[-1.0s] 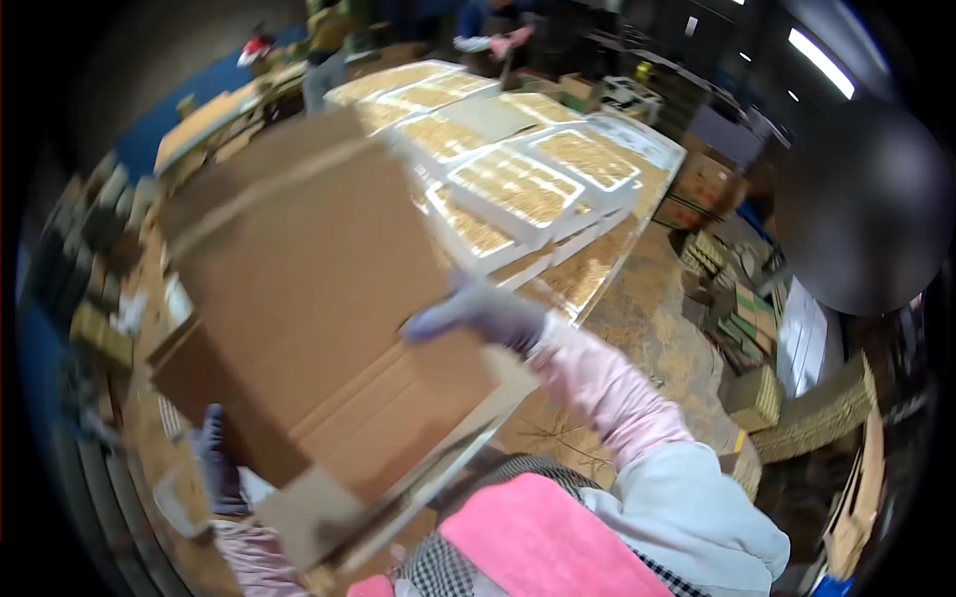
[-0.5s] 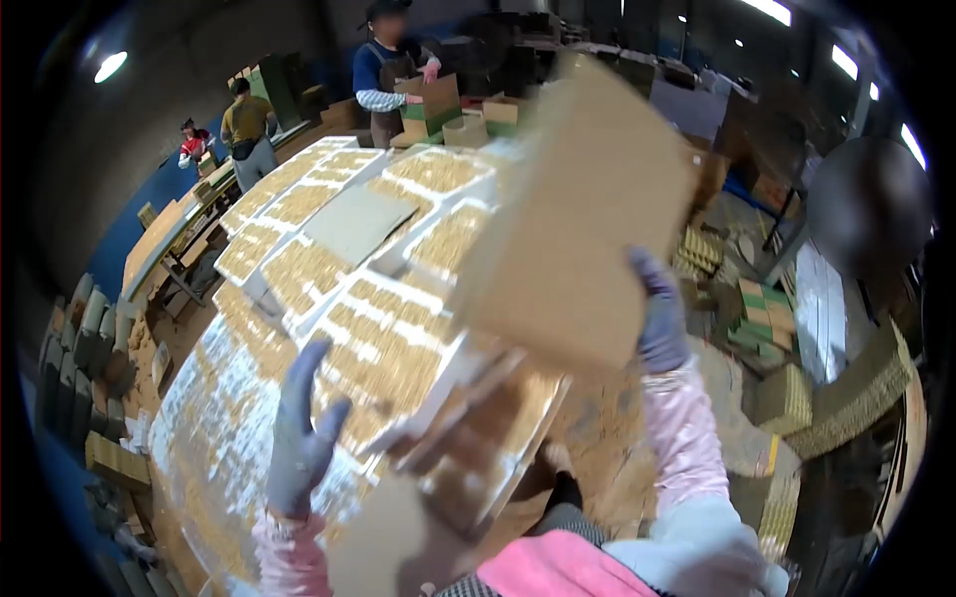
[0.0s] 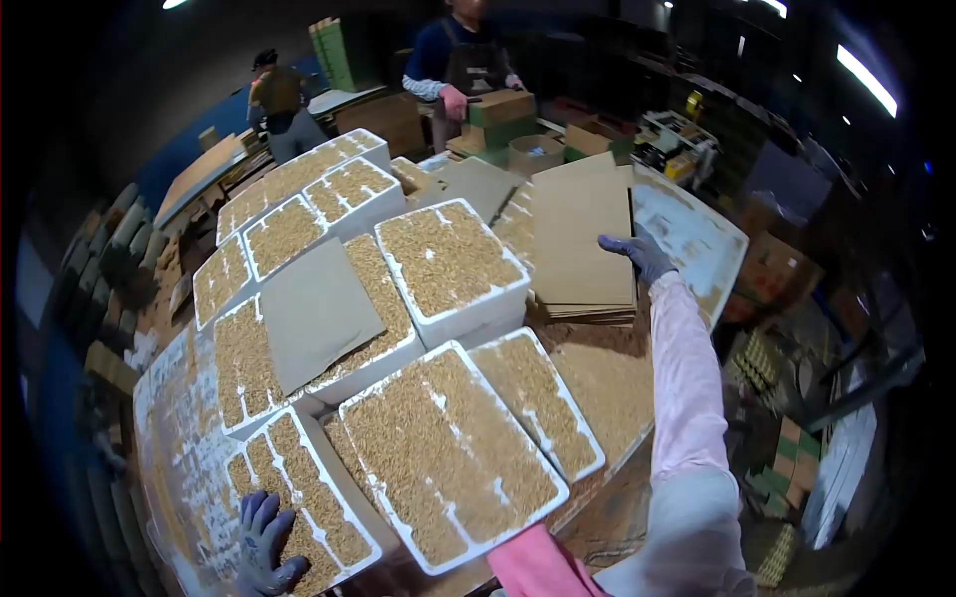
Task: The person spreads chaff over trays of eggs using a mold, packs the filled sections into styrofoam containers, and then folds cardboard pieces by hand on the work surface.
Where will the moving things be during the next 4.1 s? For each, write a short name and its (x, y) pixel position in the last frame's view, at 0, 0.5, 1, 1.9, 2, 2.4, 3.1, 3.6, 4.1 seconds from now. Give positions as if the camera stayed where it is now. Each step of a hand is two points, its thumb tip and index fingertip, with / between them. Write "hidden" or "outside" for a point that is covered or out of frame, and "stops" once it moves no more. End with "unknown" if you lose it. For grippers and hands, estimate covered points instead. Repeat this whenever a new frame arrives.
left hand: (309, 562)/(290, 513) (261, 568)/(236, 533) outside/(206, 591) outside/(146, 584) outside/(173, 579) outside outside/(153, 573) outside/(170, 596) outside/(156, 575)
right hand: (607, 241)/(618, 223) (615, 350)/(620, 334) outside/(243, 587) (230, 593)/(215, 577) (224, 590)/(216, 581) (205, 579)/(192, 563) outside/(193, 576) outside/(198, 594) outside/(200, 571)

